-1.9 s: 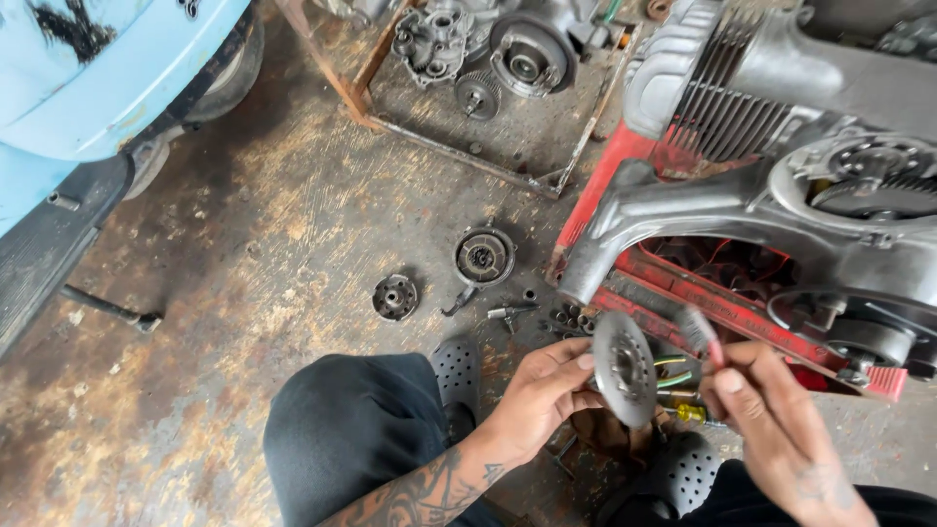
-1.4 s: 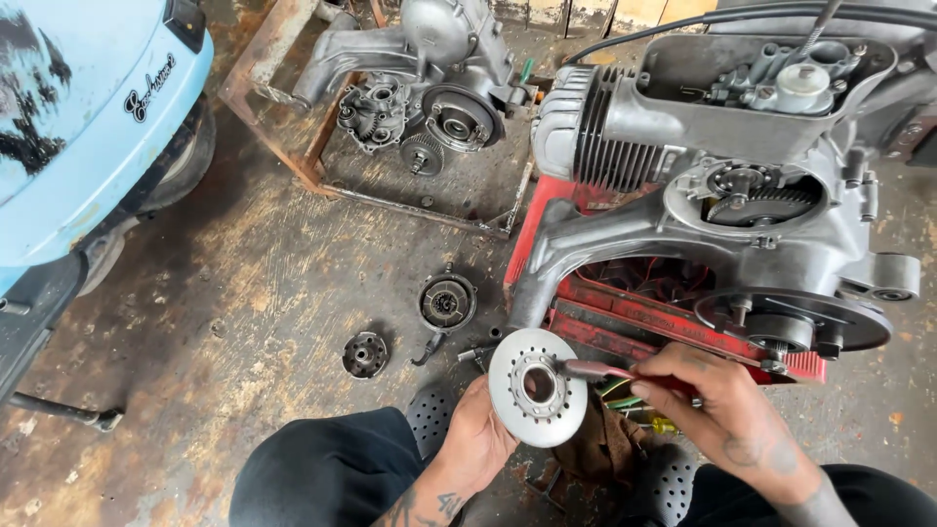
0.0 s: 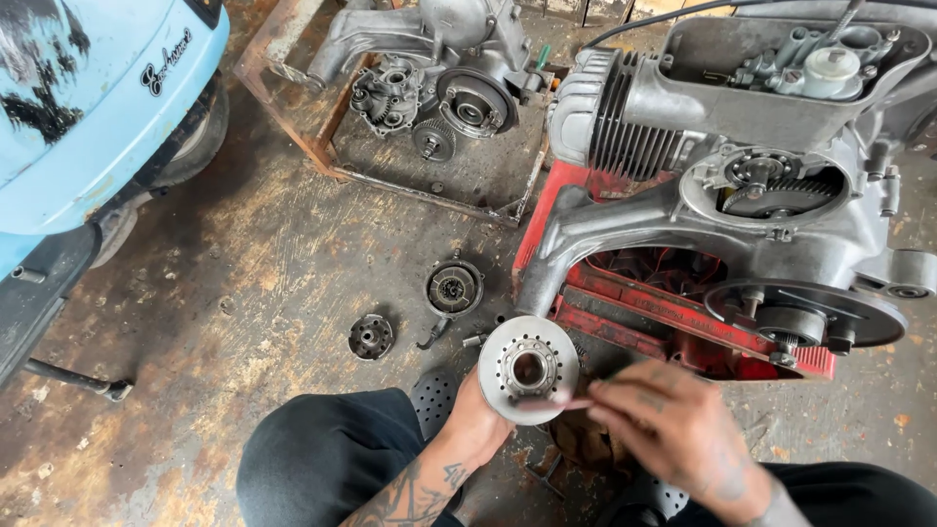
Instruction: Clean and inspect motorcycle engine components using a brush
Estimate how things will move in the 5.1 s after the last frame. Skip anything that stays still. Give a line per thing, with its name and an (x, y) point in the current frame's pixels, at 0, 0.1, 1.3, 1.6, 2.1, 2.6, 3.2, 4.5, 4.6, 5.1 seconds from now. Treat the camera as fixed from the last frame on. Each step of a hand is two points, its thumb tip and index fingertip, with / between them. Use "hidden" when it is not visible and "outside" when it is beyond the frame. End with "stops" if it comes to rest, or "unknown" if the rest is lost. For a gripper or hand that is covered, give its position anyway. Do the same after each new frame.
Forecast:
metal clutch plate with gear hub: (529, 370) (531, 369) (552, 363) (560, 362) (562, 359) (561, 353) (550, 349) (561, 358) (560, 356) (546, 347)
red-handled small brush: (574, 404) (617, 344) (604, 351) (603, 344) (597, 344) (601, 345) (605, 345) (605, 361) (604, 365) (620, 349)
left hand: (524, 362)/(555, 340) (523, 363)/(552, 340) (529, 357)/(545, 337) (538, 361)/(546, 330) (538, 368)/(546, 339) (540, 376)/(548, 335) (548, 385)/(527, 339) (529, 348)/(552, 343) (530, 348)/(550, 342) (539, 373)/(527, 326)
right hand: (605, 409)/(600, 379) (642, 365)/(647, 341) (617, 373)/(613, 359) (614, 368)/(607, 356) (614, 374)/(606, 362) (612, 370)/(604, 358) (618, 374)/(604, 362) (616, 389)/(610, 377) (615, 396)/(611, 379) (631, 371)/(615, 364)

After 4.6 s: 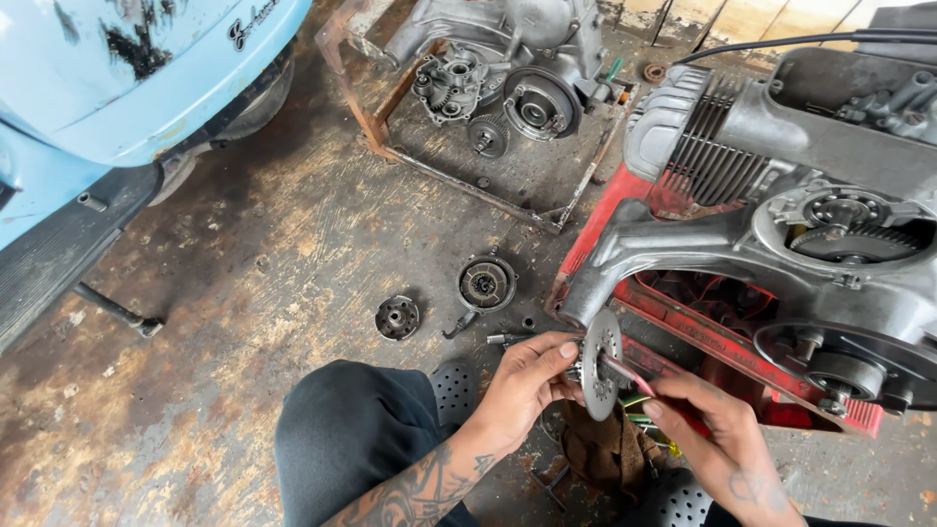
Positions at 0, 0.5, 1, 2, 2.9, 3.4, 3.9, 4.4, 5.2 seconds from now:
metal clutch plate with gear hub: (599, 365) (592, 349) (595, 358) (587, 360) (577, 358) (592, 373) (601, 375) stops
red-handled small brush: (640, 382) (657, 370) (669, 370) (630, 385) (644, 373) (647, 376) (656, 382) stops
left hand: (569, 352)/(589, 350) (580, 374)/(575, 325) (587, 388)/(587, 340) (557, 349)/(580, 335) (538, 347)/(569, 335) (558, 359)/(590, 342) (599, 404)/(596, 345) stops
right hand: (649, 414)/(645, 397) (667, 392)/(650, 383) (677, 386)/(653, 381) (653, 402)/(633, 400) (667, 391)/(654, 387) (667, 396)/(650, 391) (675, 398)/(653, 390) stops

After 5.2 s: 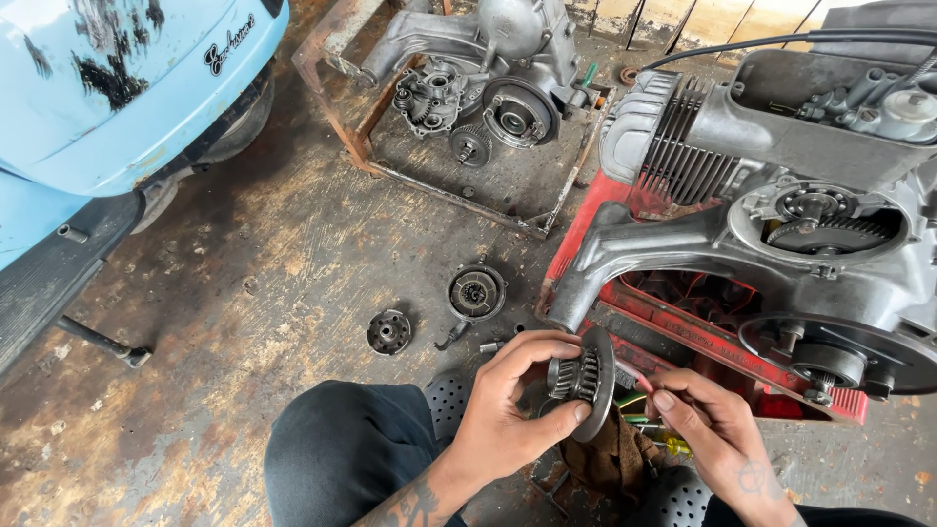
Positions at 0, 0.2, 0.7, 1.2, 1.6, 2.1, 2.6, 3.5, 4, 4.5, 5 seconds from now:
metal clutch plate with gear hub: (587, 382) (589, 380) (599, 387) (610, 403) (613, 401) (625, 403) (631, 412) (617, 409) (590, 384) (577, 351) (607, 376)
red-handled small brush: (644, 384) (645, 387) (662, 394) (654, 398) (677, 393) (686, 387) (674, 387) (677, 378) (685, 368) (657, 366) (685, 378)
left hand: (582, 412)/(580, 356) (580, 416)/(579, 357) (592, 420)/(599, 389) (605, 431)/(622, 398) (618, 432)/(606, 359) (608, 427)/(599, 357) (620, 438)/(618, 361) (567, 422)/(589, 348) (556, 377)/(567, 357) (539, 356)/(549, 333) (583, 396)/(583, 349)
right hand: (664, 400)/(643, 394) (662, 404)/(644, 396) (677, 401)/(647, 396) (642, 421)/(622, 411) (669, 415)/(645, 408) (683, 407)/(656, 394) (681, 401)/(650, 403) (663, 407)/(648, 395) (689, 390)/(684, 372) (653, 401)/(647, 362) (652, 396)/(641, 380)

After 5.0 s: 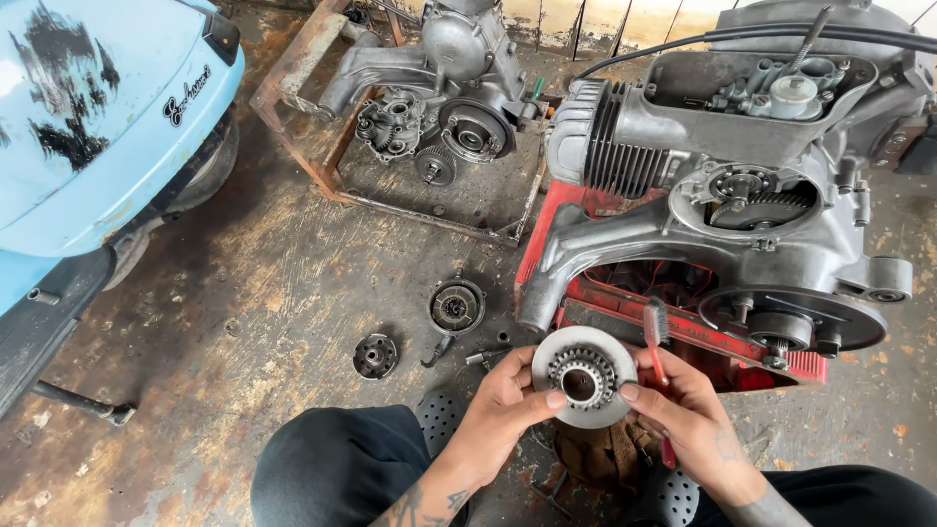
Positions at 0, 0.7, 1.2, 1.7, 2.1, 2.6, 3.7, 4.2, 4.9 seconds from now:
metal clutch plate with gear hub: (583, 378) (596, 402) (586, 388) (532, 350) (510, 343) (493, 360) (506, 364) (527, 369) (558, 396)
red-handled small brush: (659, 372) (658, 386) (685, 377) (691, 347) (717, 342) (637, 395) (621, 360) (711, 343) (649, 386)
left hand: (559, 401)/(558, 353) (595, 437)/(591, 384) (576, 425)/(566, 365) (522, 384)/(511, 324) (498, 371)/(491, 312) (447, 372)/(479, 323) (469, 362)/(502, 338) (482, 367)/(515, 341) (511, 381)/(551, 368)
right hand: (629, 393)/(617, 378) (629, 407)/(617, 398) (665, 399)/(646, 377) (679, 365)/(657, 345) (720, 375)/(703, 334) (658, 416)/(628, 385) (636, 386)/(626, 335) (669, 356)/(665, 323) (642, 363)/(634, 327)

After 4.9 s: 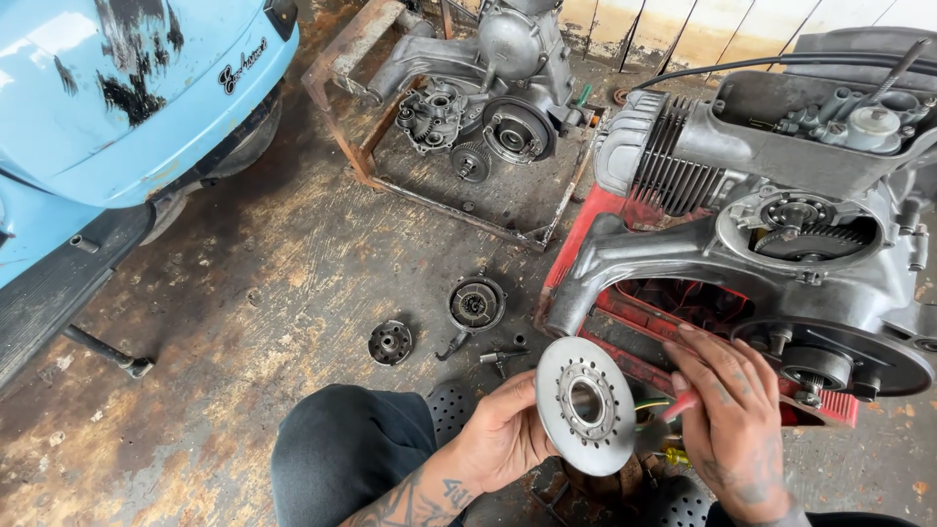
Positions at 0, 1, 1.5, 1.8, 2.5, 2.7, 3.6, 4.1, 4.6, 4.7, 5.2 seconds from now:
metal clutch plate with gear hub: (586, 405) (605, 391) (579, 462) (569, 428) (573, 439) (578, 446) (571, 439) (557, 424) (577, 464) (581, 468) (572, 447)
red-handled small brush: (679, 405) (662, 389) (620, 423) (619, 392) (624, 398) (605, 415) (608, 413) (618, 392) (611, 457) (624, 455) (626, 428)
left hand: (540, 385)/(580, 377) (568, 389)/(587, 403) (545, 382)/(640, 409) (523, 362)/(612, 373) (524, 366)/(622, 385) (543, 373)/(629, 402) (553, 382)/(613, 389) (525, 366)/(592, 359) (579, 409)/(624, 427) (585, 413)/(623, 431) (571, 398)/(611, 401)
right hand: (674, 382)/(668, 345) (645, 409)/(633, 371) (622, 448)/(604, 442) (663, 409)/(633, 374) (664, 415)/(647, 388) (647, 429)/(626, 400) (641, 424)/(629, 401) (659, 415)/(642, 386) (645, 461)/(627, 450) (660, 459)/(641, 443) (669, 439)/(651, 419)

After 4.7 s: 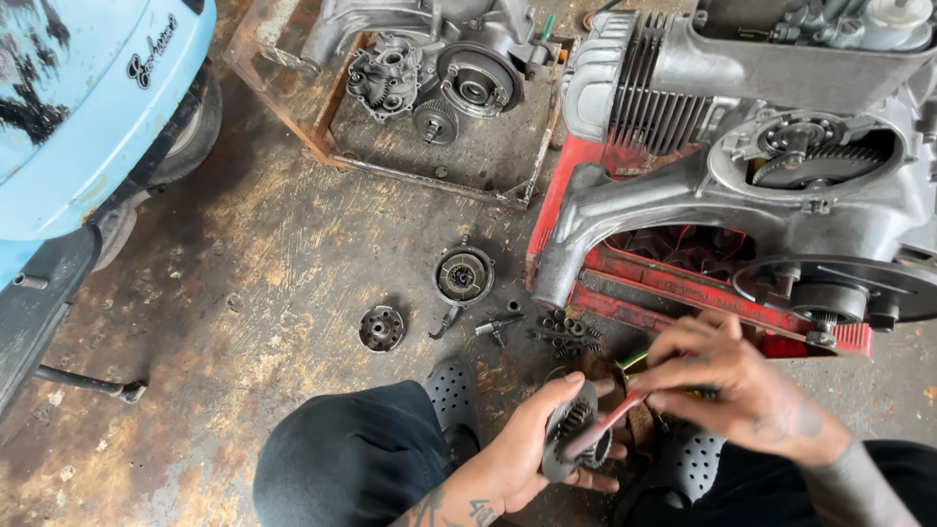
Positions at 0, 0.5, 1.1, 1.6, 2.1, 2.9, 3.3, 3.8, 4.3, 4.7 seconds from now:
metal clutch plate with gear hub: (574, 432) (563, 412) (510, 357) (496, 353) (501, 355) (514, 363) (502, 359) (496, 364) (504, 359) (535, 368)
red-handled small brush: (616, 414) (618, 386) (588, 367) (584, 382) (588, 375) (590, 377) (583, 377) (569, 400) (567, 412) (575, 399)
left hand: (573, 377)/(615, 386) (556, 364)/(600, 357) (466, 324)/(520, 292) (442, 323)/(502, 291) (448, 321)/(510, 290) (466, 321)/(538, 293) (454, 323)/(512, 290) (464, 353)/(489, 294) (507, 362)/(478, 295) (567, 383)/(515, 305)
right hand: (654, 414)/(634, 401) (662, 391)/(642, 375) (612, 404)/(603, 380) (615, 429)/(604, 393) (633, 401)/(619, 375) (632, 388)/(616, 365) (632, 395)/(607, 365) (595, 425)/(589, 394) (584, 449)/(582, 418) (588, 447)/(590, 419)

